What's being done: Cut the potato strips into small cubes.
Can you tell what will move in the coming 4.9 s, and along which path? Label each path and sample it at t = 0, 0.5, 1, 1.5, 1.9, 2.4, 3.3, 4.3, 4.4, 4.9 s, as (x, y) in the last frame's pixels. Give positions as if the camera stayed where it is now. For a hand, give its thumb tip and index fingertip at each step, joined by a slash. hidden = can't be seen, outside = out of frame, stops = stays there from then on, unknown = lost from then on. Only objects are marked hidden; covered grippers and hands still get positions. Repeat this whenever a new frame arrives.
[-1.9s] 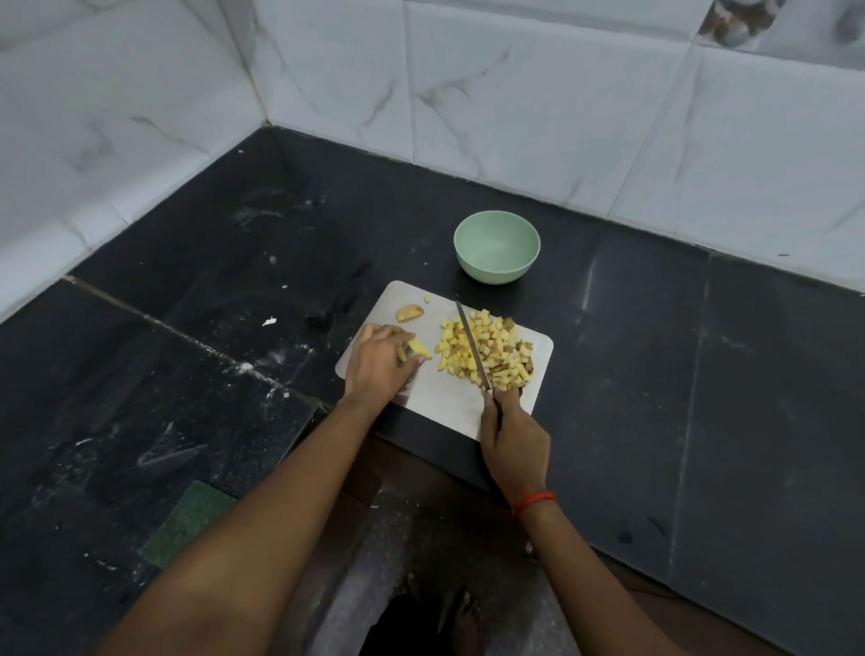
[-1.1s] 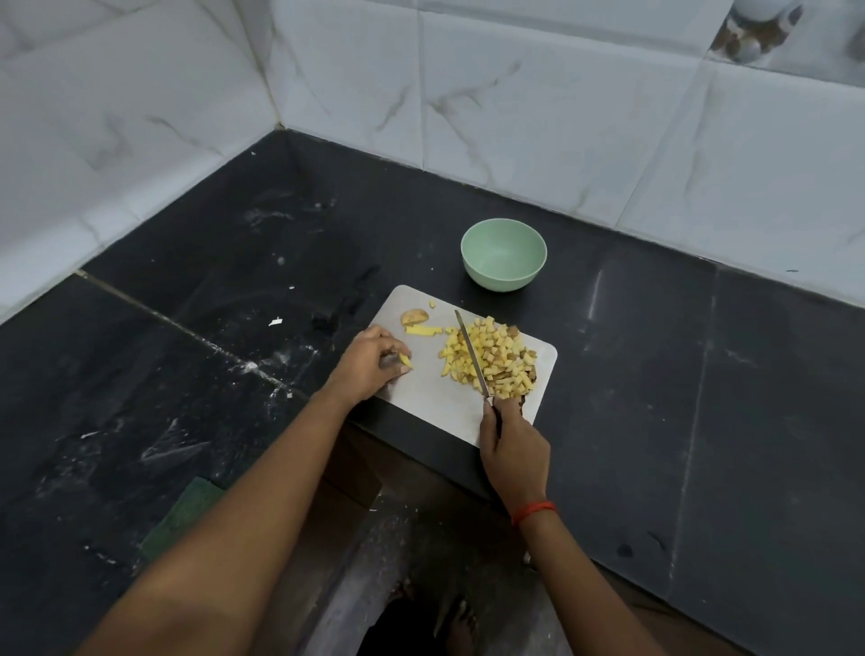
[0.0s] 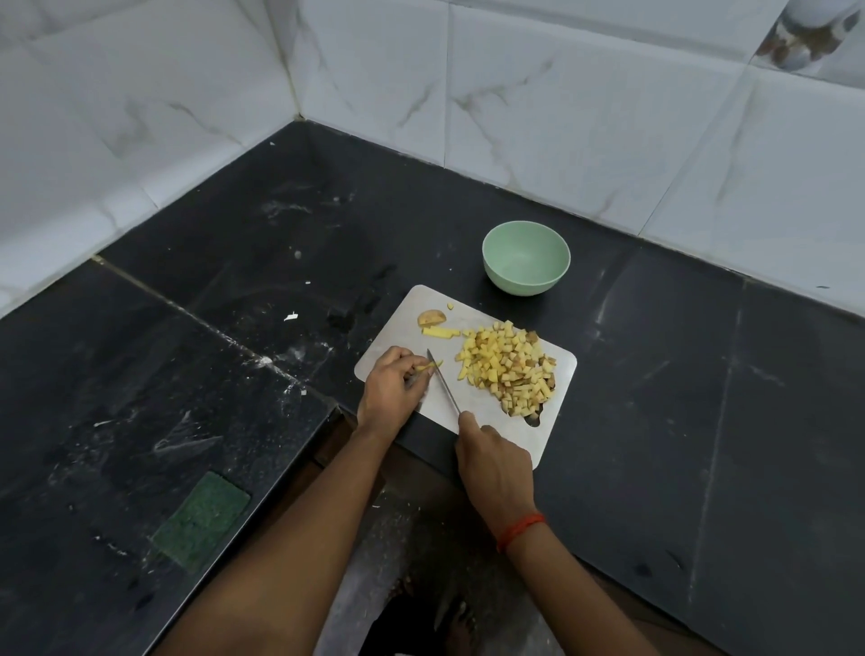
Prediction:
kitchen knife: (450, 396) (445, 390) (455, 401) (448, 391) (457, 400) (448, 391) (496, 370) stops
yellow potato strip: (438, 334) (438, 334) (438, 334) (438, 334) (438, 334) (438, 334) (438, 334) (442, 336) (440, 339) (434, 367)
left hand: (432, 371)/(428, 364) (430, 374)/(426, 366) (428, 375)/(424, 363) (431, 373)/(428, 364) (430, 372)/(426, 359) (427, 370)/(426, 364) (435, 361)/(437, 351) (433, 339)/(434, 322) (431, 343)/(431, 328) (424, 378)/(427, 360)
right hand: (463, 435)/(468, 431) (456, 423)/(461, 424) (465, 444)/(469, 441) (457, 425)/(462, 426) (463, 444)/(468, 439) (456, 429)/(461, 429) (510, 414)/(510, 426) stops

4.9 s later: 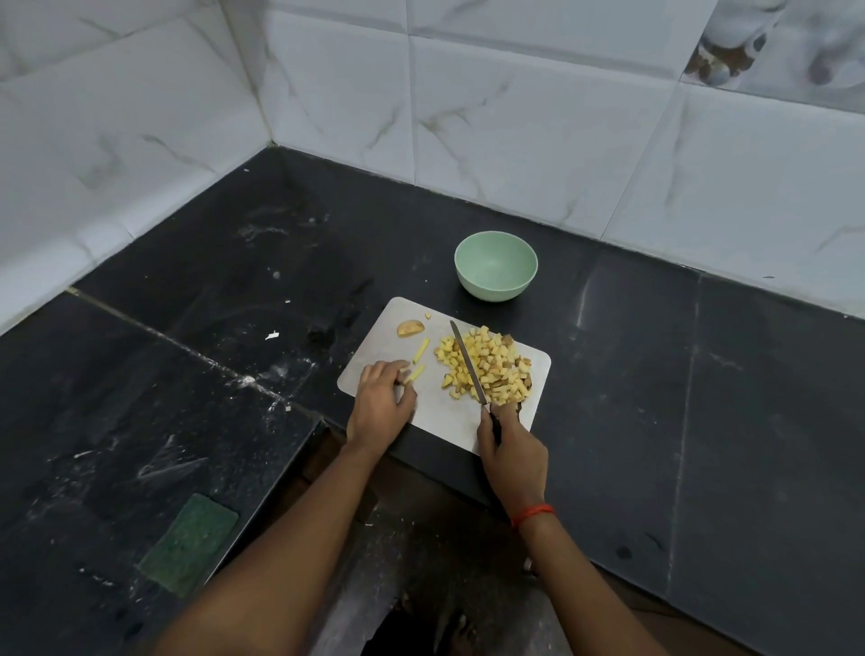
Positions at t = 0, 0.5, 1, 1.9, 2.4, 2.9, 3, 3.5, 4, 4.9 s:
kitchen knife: (473, 375) (428, 396) (431, 398) (437, 406) stops
left hand: (406, 386)/(408, 368) (410, 389)/(409, 381) (411, 390)/(407, 382) (415, 386)/(413, 383) (416, 387)/(412, 379) (416, 384)/(414, 380) (416, 383)/(414, 379) (413, 388)/(409, 382) stops
right hand: (488, 414)/(493, 424) (442, 427)/(449, 439) (441, 426)/(447, 429) (450, 438)/(457, 446) (453, 451)/(459, 452) (453, 444)/(463, 451) (455, 441)/(464, 450) (455, 460)/(462, 454) (452, 443)/(459, 450) (456, 446)/(463, 454)

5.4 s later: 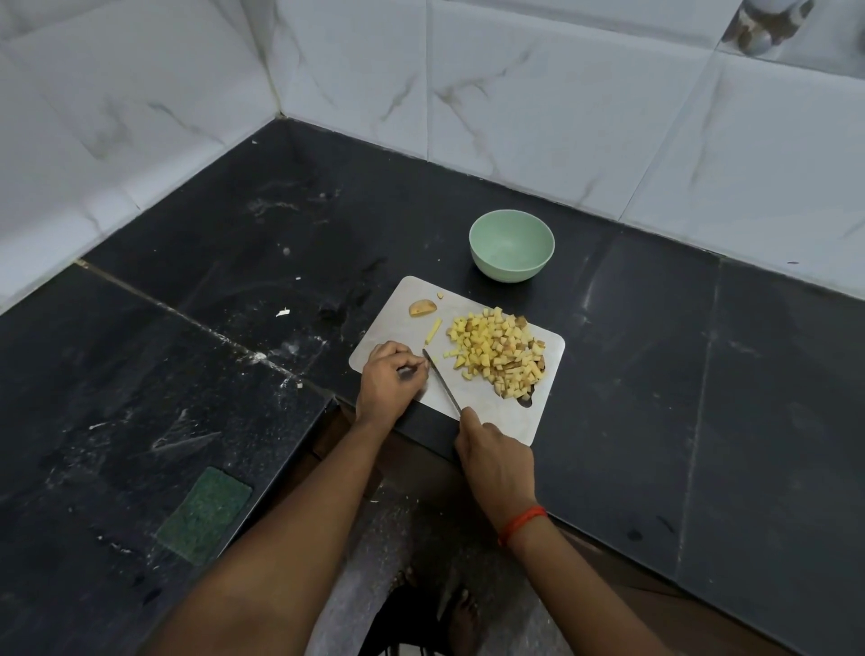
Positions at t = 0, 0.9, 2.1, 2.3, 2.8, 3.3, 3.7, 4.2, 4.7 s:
kitchen knife: (451, 395) (497, 355) (454, 372) (453, 373) (461, 377) (451, 377) (458, 378) (449, 376) (451, 360)
yellow potato strip: (432, 330) (432, 330) (424, 364) (425, 363) (422, 363) (422, 361) stops
left hand: (425, 367)/(422, 365) (459, 351)/(460, 340) (433, 363)/(431, 360) (433, 363)/(431, 360) (433, 360)/(429, 358) stops
right hand: (461, 429)/(469, 426) (508, 392)/(514, 404) (466, 403)/(472, 411) (466, 401)/(473, 408) (474, 406)/(481, 416) (463, 404)/(469, 414) (468, 413)/(475, 421) (463, 406)/(468, 411) (467, 393)/(469, 391)

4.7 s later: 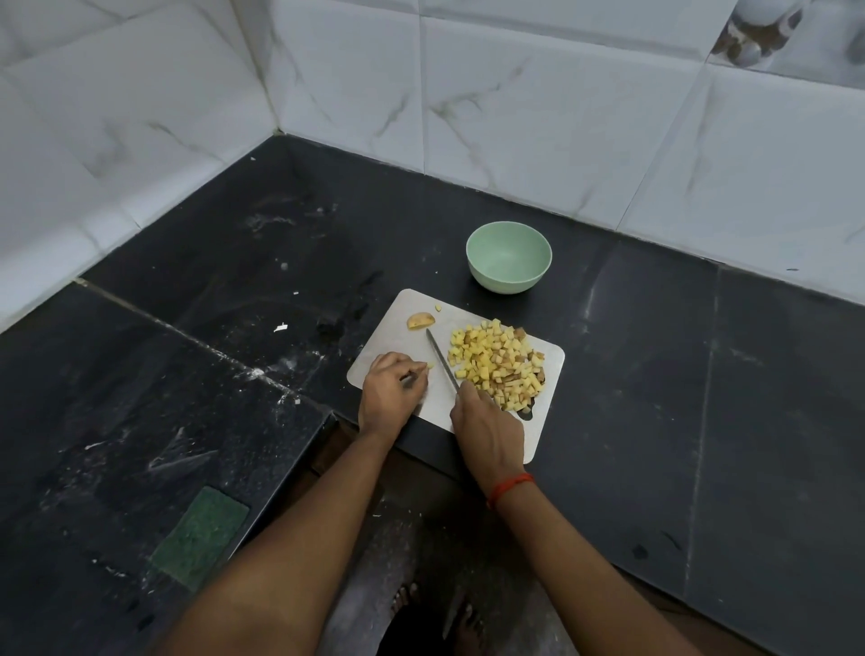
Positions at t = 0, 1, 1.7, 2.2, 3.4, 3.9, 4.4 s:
kitchen knife: (450, 373) (452, 377) (452, 403) (441, 386) (474, 360) (472, 358) (462, 339)
yellow potato strip: (423, 369) (419, 373) (420, 367) (418, 367) (441, 355) hidden hidden
left hand: (425, 371)/(422, 370) (425, 375)/(420, 373) (426, 369)/(421, 371) (423, 370)/(421, 372) (440, 362)/(445, 350) (431, 321)/(428, 321) (421, 341)/(426, 320)
right hand: (466, 407)/(468, 405) (467, 415)/(473, 413) (463, 445)/(472, 450) (455, 414)/(463, 424) (486, 402)/(490, 406) (485, 398)/(488, 409) (469, 371)/(473, 389)

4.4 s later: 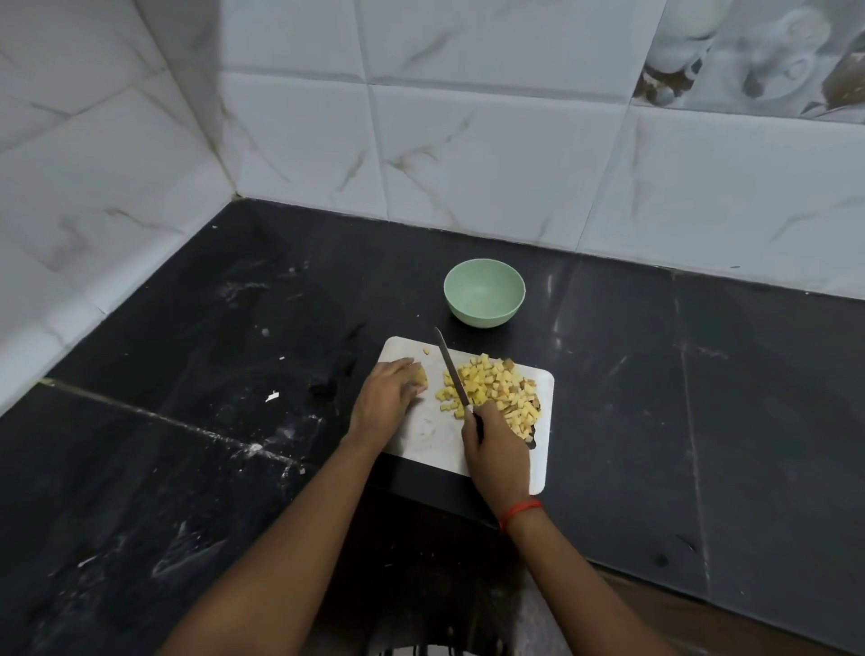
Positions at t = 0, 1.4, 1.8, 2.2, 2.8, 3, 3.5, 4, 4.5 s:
kitchen knife: (458, 383) (427, 392) (428, 395) (439, 411) (428, 397) (421, 386) (433, 416) (439, 417) (438, 398)
left hand: (416, 387)/(418, 366) (417, 391)/(418, 392) (416, 391)/(416, 389) (414, 391)/(413, 386) (414, 387)/(415, 393) (414, 390)/(415, 395) (412, 390)/(413, 393) (410, 389)/(411, 372) (406, 401)/(410, 396)
right hand: (471, 413)/(477, 430) (448, 433)/(434, 410) (443, 434)/(432, 414) (448, 452)/(457, 451) (449, 438)/(440, 415) (442, 422)/(432, 399) (454, 460)/(444, 436) (466, 458)/(456, 430) (458, 437)/(455, 410)

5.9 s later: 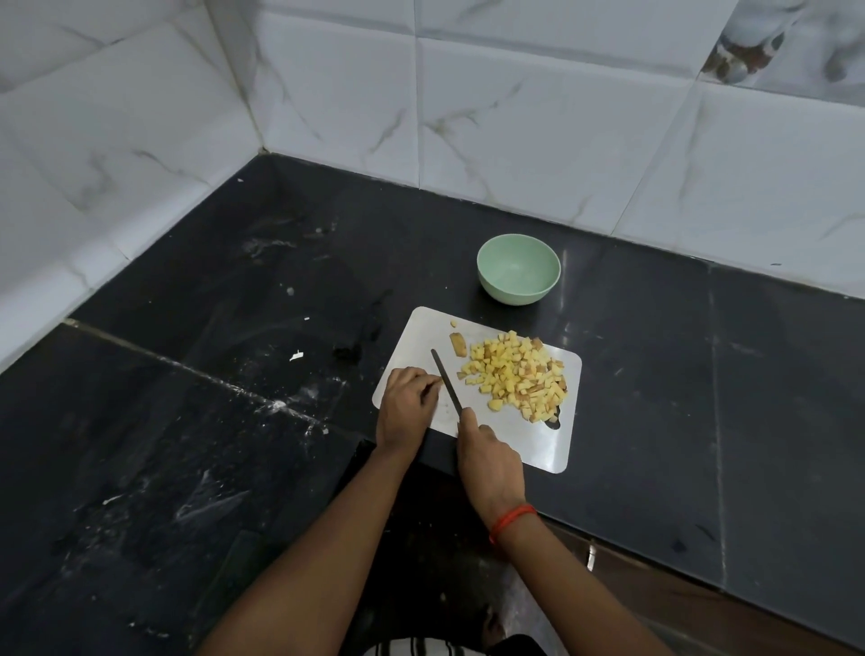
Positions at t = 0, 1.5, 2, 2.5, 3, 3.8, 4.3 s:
kitchen knife: (454, 396) (461, 410) (501, 375) (500, 378) (498, 379) (463, 383) (450, 375)
potato wedge with brown skin: (458, 345) (458, 345) (458, 345) (462, 342) (434, 356) (443, 374) (438, 375)
left hand: (435, 386)/(435, 381) (433, 380)/(433, 378) (458, 365)/(461, 356) (455, 342)/(455, 336) (423, 367)/(427, 355) (442, 377)/(438, 378) (440, 376)/(439, 374)
right hand: (470, 436)/(466, 420) (477, 451)/(477, 443) (508, 408)/(513, 415) (508, 411)/(513, 415) (505, 412)/(512, 418) (473, 414)/(480, 419) (469, 416)/(464, 395)

